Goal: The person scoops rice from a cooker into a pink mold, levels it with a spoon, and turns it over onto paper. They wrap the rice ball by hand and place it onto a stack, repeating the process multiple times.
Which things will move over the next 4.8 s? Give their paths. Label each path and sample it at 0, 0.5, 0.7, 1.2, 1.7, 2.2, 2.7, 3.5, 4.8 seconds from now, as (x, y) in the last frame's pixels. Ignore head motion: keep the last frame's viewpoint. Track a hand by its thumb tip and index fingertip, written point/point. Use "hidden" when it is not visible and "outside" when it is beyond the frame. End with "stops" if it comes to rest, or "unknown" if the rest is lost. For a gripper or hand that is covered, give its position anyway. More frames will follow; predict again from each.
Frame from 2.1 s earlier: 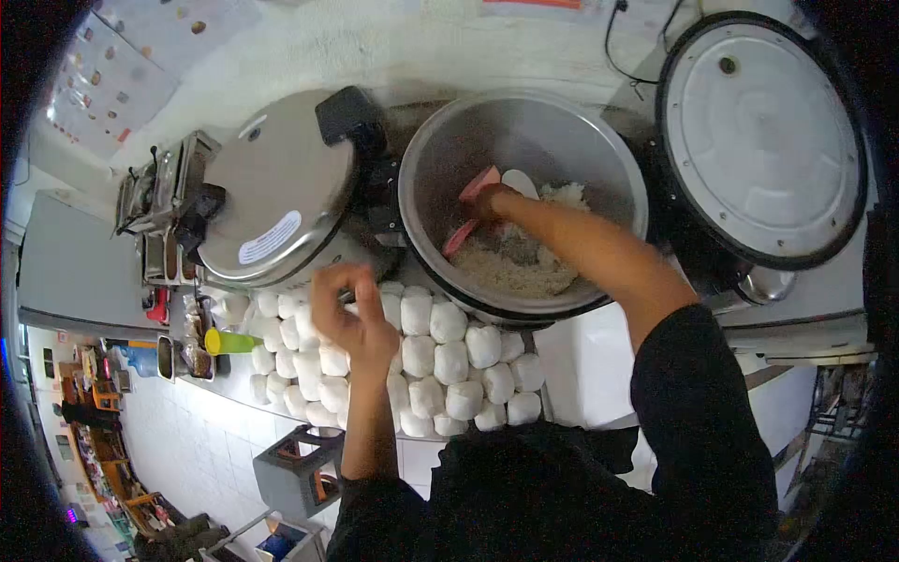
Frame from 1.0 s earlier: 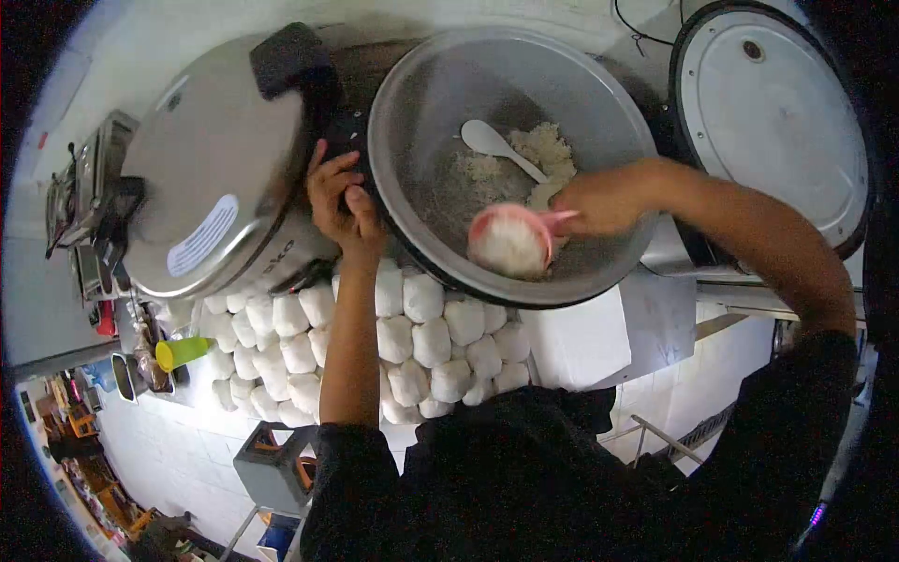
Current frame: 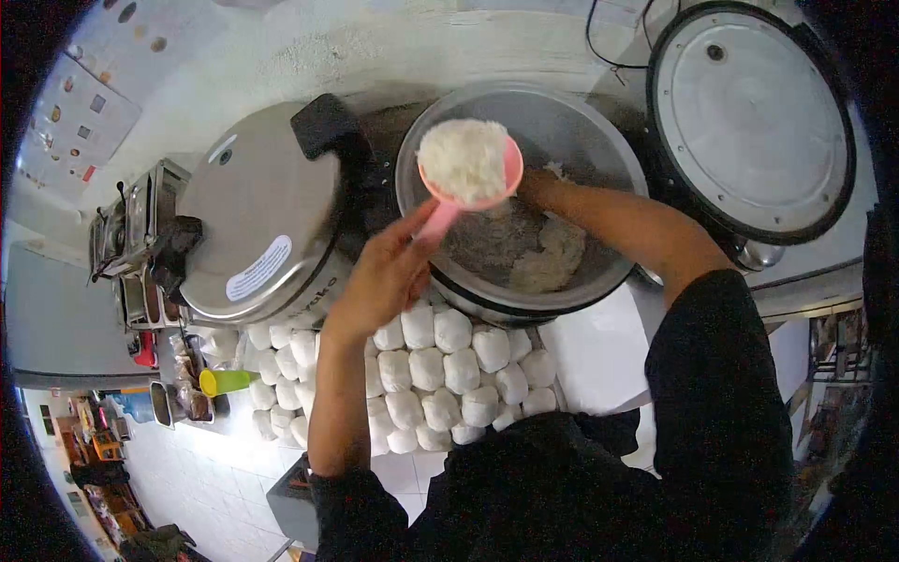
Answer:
pink rice mold with handle: (468, 171) (494, 210) (491, 196) (478, 175) (484, 167) (497, 176) (493, 177) (480, 170) (526, 201)
white rice spoon: hidden hidden (510, 281) (558, 207) (504, 210) (547, 195) (553, 209) (485, 176) hidden
molded rice ball: (465, 159) (471, 192) (468, 188) (476, 184) (482, 178) (498, 190) (494, 192) (481, 191) (610, 358)
left hand: (433, 237)/(437, 208) (426, 260)/(432, 235) (426, 265)/(432, 233) (439, 256)/(443, 239) (445, 253)/(455, 223) (448, 268)/(459, 242) (445, 271)/(461, 248) (438, 256)/(446, 234) (591, 409)/(589, 394)
right hand: (515, 196)/(520, 195) (542, 252)/(544, 243) (532, 270)/(548, 259) (602, 219)/(610, 239) (549, 192)/(569, 204) (580, 196)/(600, 198) (591, 210)/(607, 221) (524, 182)/(542, 182) (693, 331)/(721, 337)

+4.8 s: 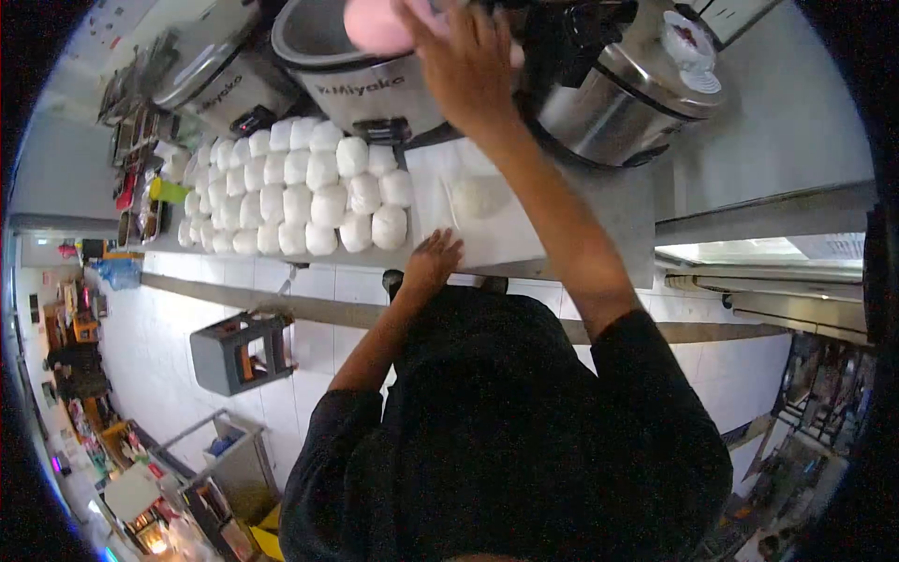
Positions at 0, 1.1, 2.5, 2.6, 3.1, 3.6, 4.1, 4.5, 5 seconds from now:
pink rice mold with handle: (385, 24) (365, 30) stops
molded rice ball: (478, 198) (478, 198) (478, 198) (478, 198) (478, 198) (478, 198) (478, 198) (456, 233) (470, 217)
white wrapping paper sheet: (475, 205) (474, 194) (474, 199) (475, 200) (477, 201) (477, 199) (473, 196) (459, 232) (475, 207)
left hand: (456, 260)/(456, 240) (485, 254)/(483, 238) (446, 241)/(443, 237) (448, 239)/(445, 235) (449, 240)/(447, 232) (449, 240)/(446, 231) (443, 228)/(437, 229) (413, 212)/(405, 224) (480, 253)/(488, 229)
right hand: (430, 43)/(403, 4) (498, 226)/(508, 226) (584, 347)/(584, 343) (577, 377)/(577, 374) (562, 389)/(562, 385) (560, 395)/(562, 391) (497, 239)/(498, 220) (495, 226)/(501, 219) (489, 176)/(495, 168)

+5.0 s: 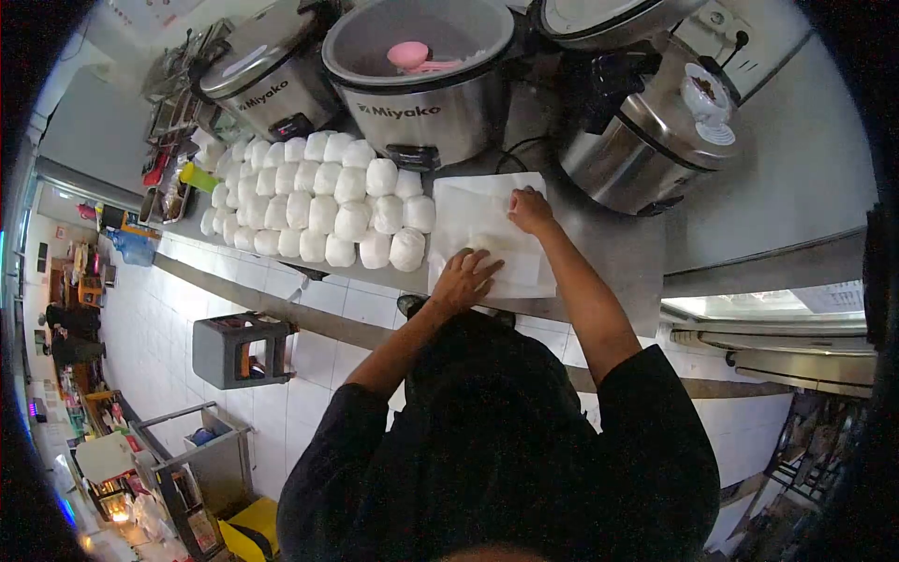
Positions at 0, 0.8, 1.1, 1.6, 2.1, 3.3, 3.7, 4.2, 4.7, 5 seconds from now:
white wrapping paper sheet: (492, 242) (491, 262) (484, 262) (486, 257) (486, 259) (483, 261) (486, 265) (487, 265) (483, 267) (483, 273)
left hand: (491, 285)/(502, 263) (491, 268)/(497, 252) (450, 274)/(462, 259) (467, 251)/(468, 235) (448, 264)/(452, 257) (469, 255)/(472, 234) (480, 260)/(485, 248) (471, 256)/(470, 252) (462, 265)/(461, 260) (459, 271)/(456, 265)
right hand: (509, 214)/(515, 207) (500, 276)/(497, 267) (511, 280)/(508, 269) (513, 257)/(519, 245) (519, 287)/(526, 268) (515, 299)/(526, 270) (516, 304)/(532, 270) (518, 309)/(532, 275) (520, 311)/(533, 275) (521, 296)/(538, 265)

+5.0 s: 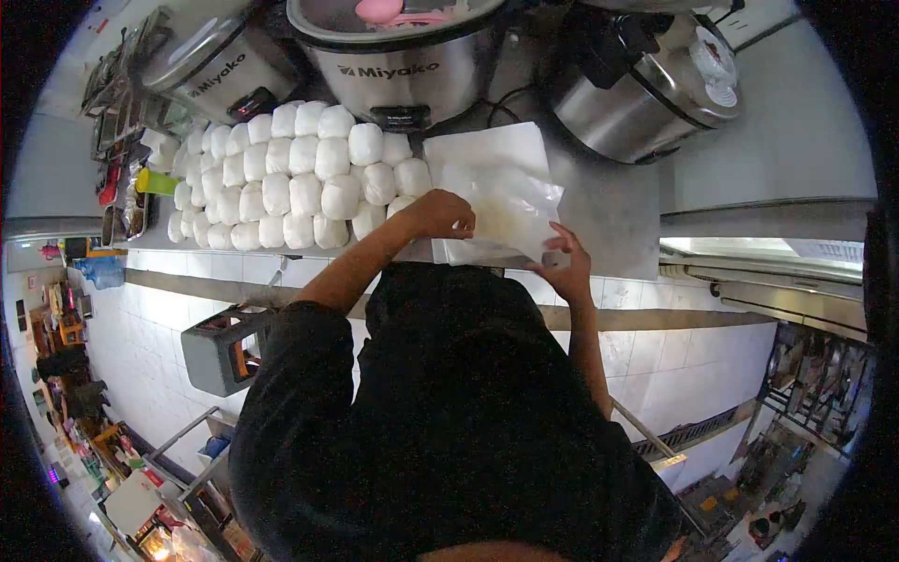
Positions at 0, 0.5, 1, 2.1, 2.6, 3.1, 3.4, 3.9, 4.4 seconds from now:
molded rice ball: (493, 219) (493, 219) hidden (490, 230) (486, 224) (491, 216) (504, 213) (481, 169) (280, 172)
white wrapping paper sheet: (494, 236) (490, 230) (482, 225) (490, 240) (487, 235) (491, 221) (503, 220) (475, 171) (273, 173)
white wrapping paper sheet: (511, 200) (497, 183) (498, 180) (501, 173) stops
left hand: (470, 237)/(464, 230) (469, 235)/(466, 229) (470, 228)/(467, 222) (476, 249)/(491, 223) (457, 240)/(466, 219) (465, 205)/(466, 195) (487, 236)/(495, 188) (443, 252)/(447, 177) (277, 178)/(282, 157)
right hand: (538, 257)/(553, 224) (494, 173)/(490, 153) (482, 176)/(482, 172) (506, 216)/(500, 198) (516, 251)/(514, 237) (518, 212)/(526, 206) (513, 216)/(516, 215) (461, 167)/(484, 149) (274, 190)/(274, 136)

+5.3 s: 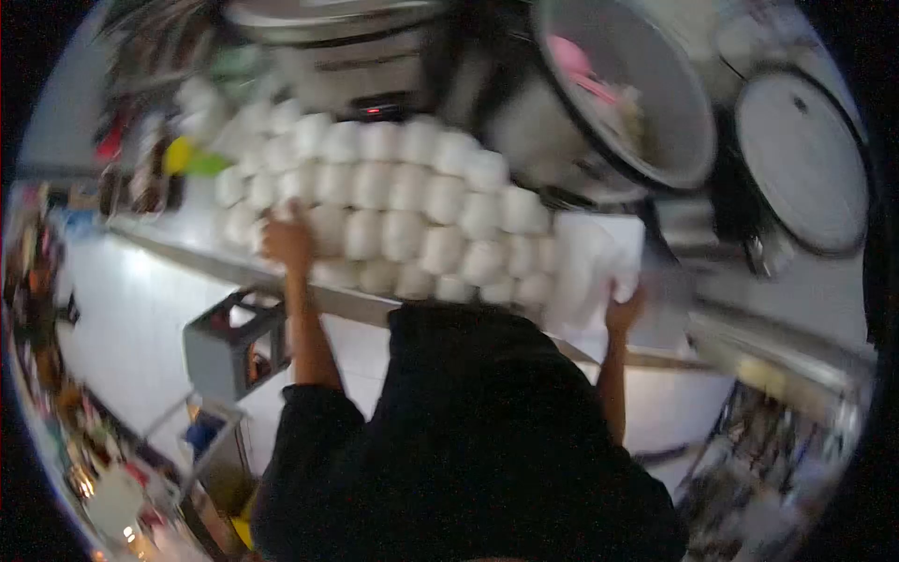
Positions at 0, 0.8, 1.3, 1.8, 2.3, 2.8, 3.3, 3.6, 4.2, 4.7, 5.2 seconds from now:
pink rice mold with handle: (570, 59) (570, 59) (570, 57) (555, 82) (386, 10) (419, 64) (402, 73) (412, 65) (388, 69) (396, 58) (462, 4)
white rice spoon: hidden (619, 129) (619, 129) (619, 129) (619, 129) (621, 80) (601, 99) (586, 114) (575, 116) (572, 125) (637, 108)
molded rice ball: (285, 225) (327, 184) hidden hidden hidden hidden hidden hidden hidden hidden hidden
white wrapping paper sheet: (285, 225) (327, 184) hidden hidden hidden hidden hidden hidden hidden hidden hidden
white wrapping paper sheet: (593, 278) (605, 281) (613, 275) stops
left hand: (295, 199)/(269, 212) (353, 176)/(329, 158) (462, 128)/(461, 105) (499, 61)/(497, 67) outside (527, 21)/(528, 43) (520, 10)/(509, 11) (534, 8)/(517, 5) (535, 15)/(510, 17) (529, 16)/(516, 16) (568, 32)/(562, 32)
right hand: (612, 281)/(639, 279) (602, 249)/(607, 233) (643, 106)/(633, 99) (609, 84)/(612, 78) (620, 72)/(623, 69) (644, 89)/(645, 82) (633, 131)/(637, 129) (619, 137)/(619, 139) (613, 141)/(604, 134) (597, 134)/(601, 135) (658, 113)/(657, 119)

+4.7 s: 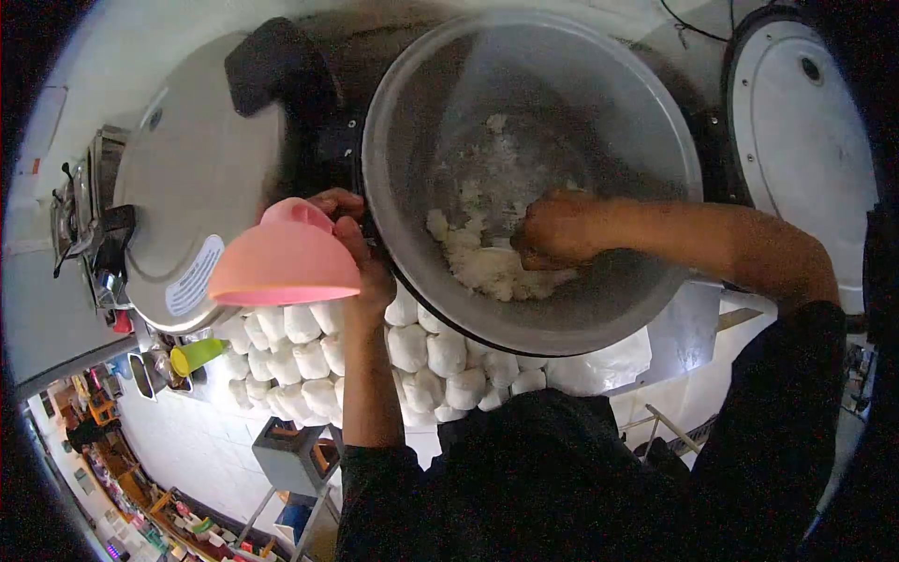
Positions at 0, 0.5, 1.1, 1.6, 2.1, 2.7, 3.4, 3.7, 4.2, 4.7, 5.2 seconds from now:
pink rice mold with handle: (285, 259) (293, 177) (483, 122) (445, 156) (435, 187) (479, 143) (504, 132) (498, 140) (485, 128) (484, 148) (494, 132)
white rice spoon: (499, 256) (560, 259) (654, 226) (559, 119) (597, 157) (657, 234) (595, 287) (581, 247) (598, 305) (541, 320) (599, 159)
left hand: (345, 217)/(344, 198) (349, 355)/(353, 327) (543, 312)/(540, 313) (460, 371)/(471, 322) (398, 325)/(409, 272) (490, 343)/(488, 285) (473, 336)/(503, 282) (488, 348)/(507, 290) (467, 319)/(478, 264) (474, 347)/(487, 296) (484, 371)/(480, 318)
right hand: (534, 256)/(543, 246) (596, 251)/(602, 243) (709, 272)/(716, 237) (602, 107)/(613, 113) (513, 246)/(533, 223) (691, 256)/(675, 258) (653, 283)/(660, 267) (644, 251)/(647, 249) (665, 307)/(666, 292) (622, 317)/(628, 295) (654, 169)/(653, 175)

